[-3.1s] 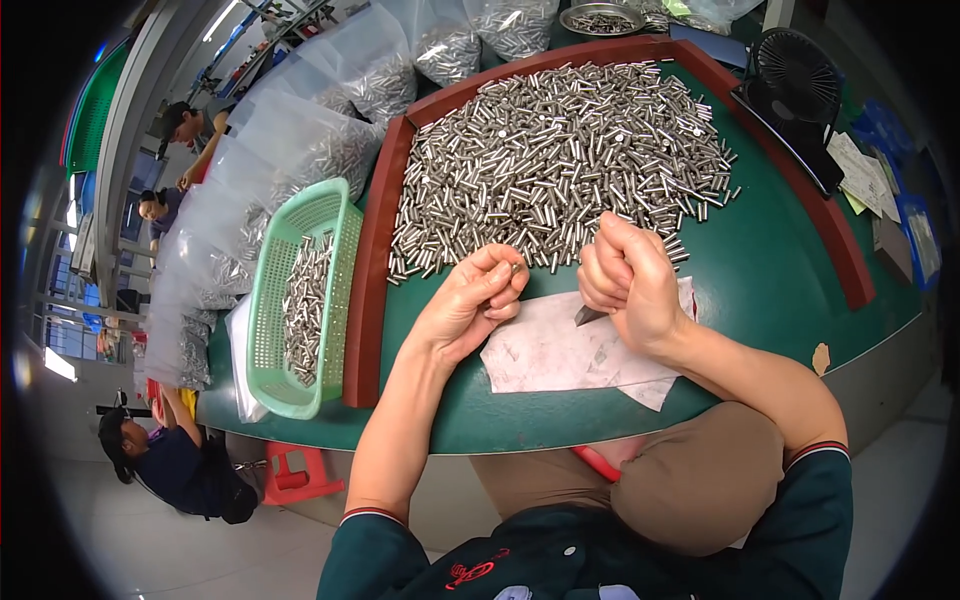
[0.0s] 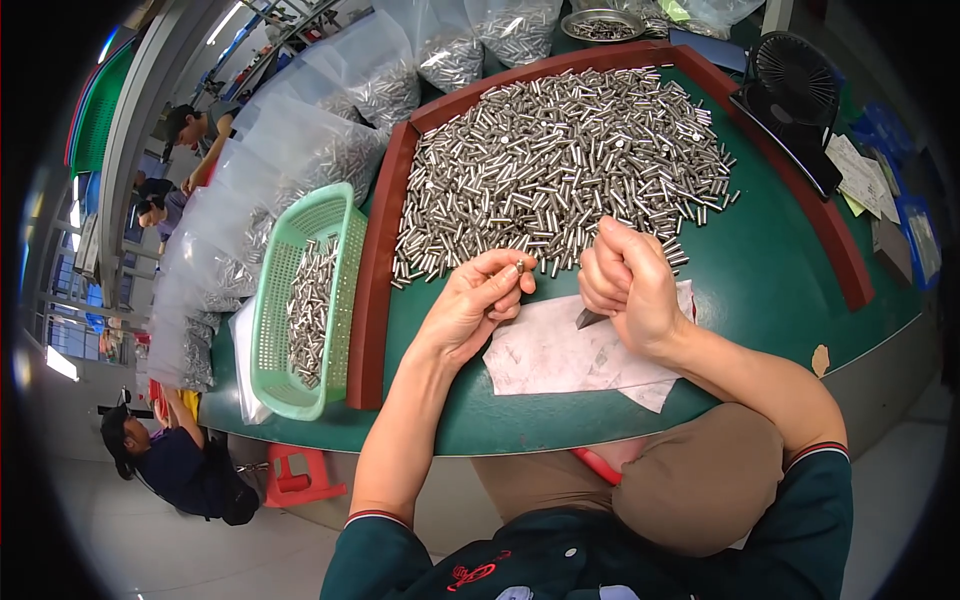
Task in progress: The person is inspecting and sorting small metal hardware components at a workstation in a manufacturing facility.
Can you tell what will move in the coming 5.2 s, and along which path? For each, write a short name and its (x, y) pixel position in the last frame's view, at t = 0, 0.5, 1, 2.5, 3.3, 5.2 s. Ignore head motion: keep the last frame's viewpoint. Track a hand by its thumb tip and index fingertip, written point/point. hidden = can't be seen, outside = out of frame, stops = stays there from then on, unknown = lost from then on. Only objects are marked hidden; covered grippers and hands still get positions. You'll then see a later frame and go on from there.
left hand: (511, 269)/(528, 263) (507, 264)/(529, 259) (498, 259)/(527, 259) (481, 265)/(499, 252) (513, 289)/(515, 275) (522, 274)/(524, 265)

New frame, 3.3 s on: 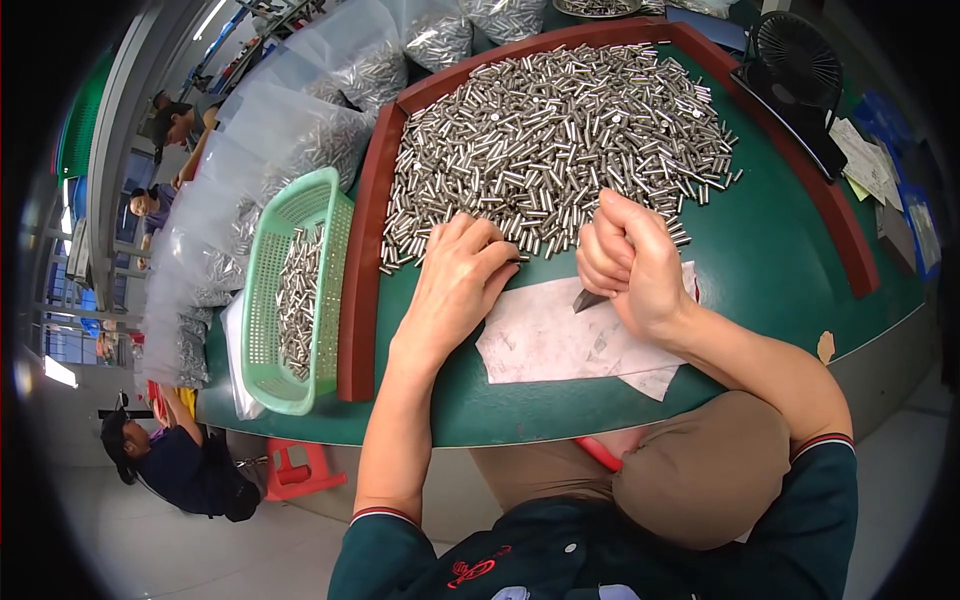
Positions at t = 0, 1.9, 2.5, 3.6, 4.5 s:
small silver metal pins: (519, 259) (513, 248) (559, 299) hidden (558, 304)
left hand: (506, 272)/(508, 258) (515, 256)/(517, 246) (552, 314)/(547, 298) unknown

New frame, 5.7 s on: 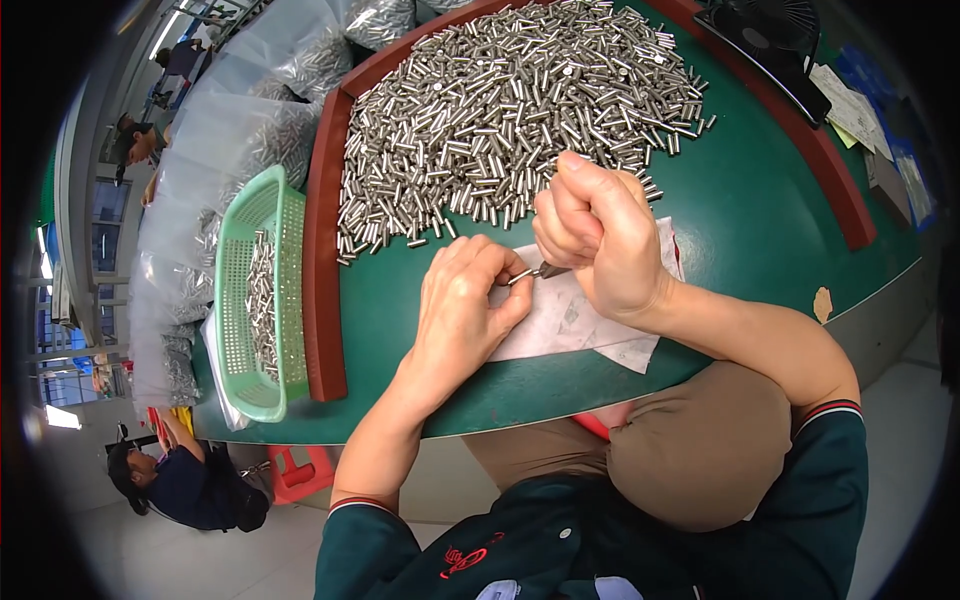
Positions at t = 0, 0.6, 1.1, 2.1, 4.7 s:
small silver metal pins: (521, 276) (521, 276) (499, 252) hidden hidden
left hand: (516, 284)/(506, 277) (519, 282)/(510, 276) (493, 261)/(496, 257) (376, 206)/(397, 237) (526, 282)/(508, 283)
right hand: (566, 157)/(601, 235) (551, 178)/(585, 253) (551, 171)/(588, 246) (556, 165)/(597, 240) (565, 164)/(599, 243)

